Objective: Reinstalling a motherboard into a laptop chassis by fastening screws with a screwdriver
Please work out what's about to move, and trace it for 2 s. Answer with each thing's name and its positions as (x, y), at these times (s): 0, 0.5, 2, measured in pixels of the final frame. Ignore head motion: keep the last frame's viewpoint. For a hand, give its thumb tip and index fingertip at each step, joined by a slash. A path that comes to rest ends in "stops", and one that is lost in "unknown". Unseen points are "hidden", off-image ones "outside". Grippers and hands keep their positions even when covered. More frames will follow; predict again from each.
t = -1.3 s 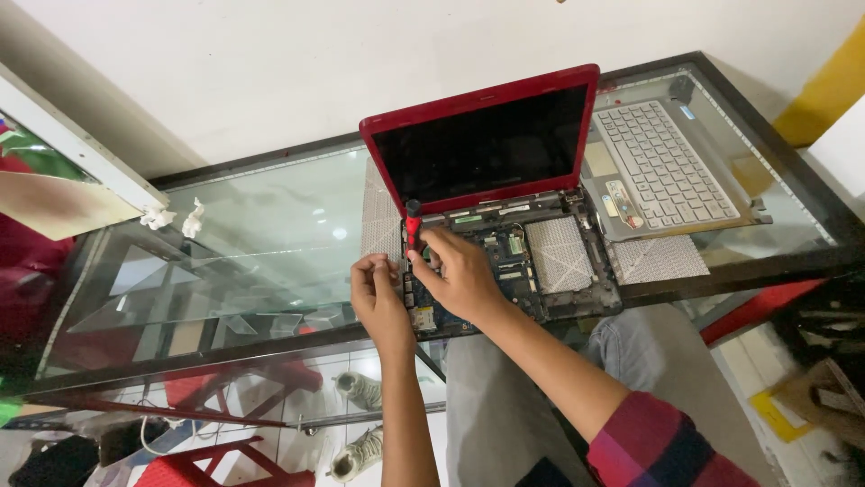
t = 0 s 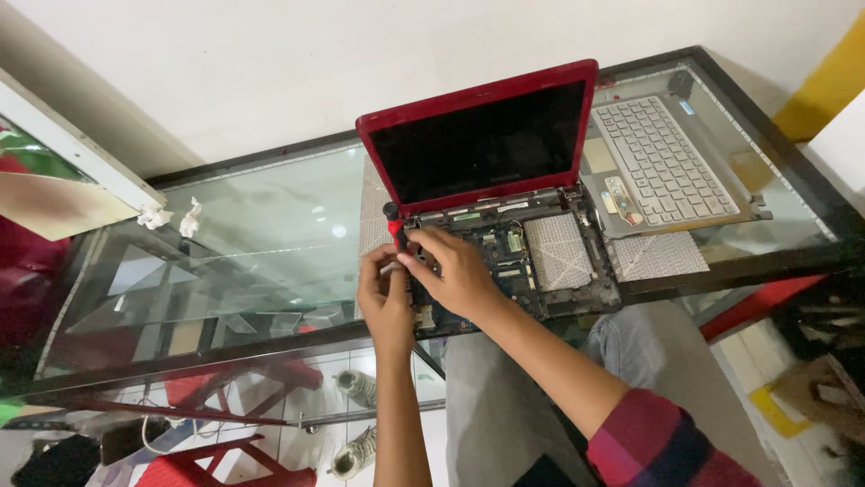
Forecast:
left hand: (396, 261)/(399, 246) (401, 262)/(399, 244) (415, 263)/(399, 249)

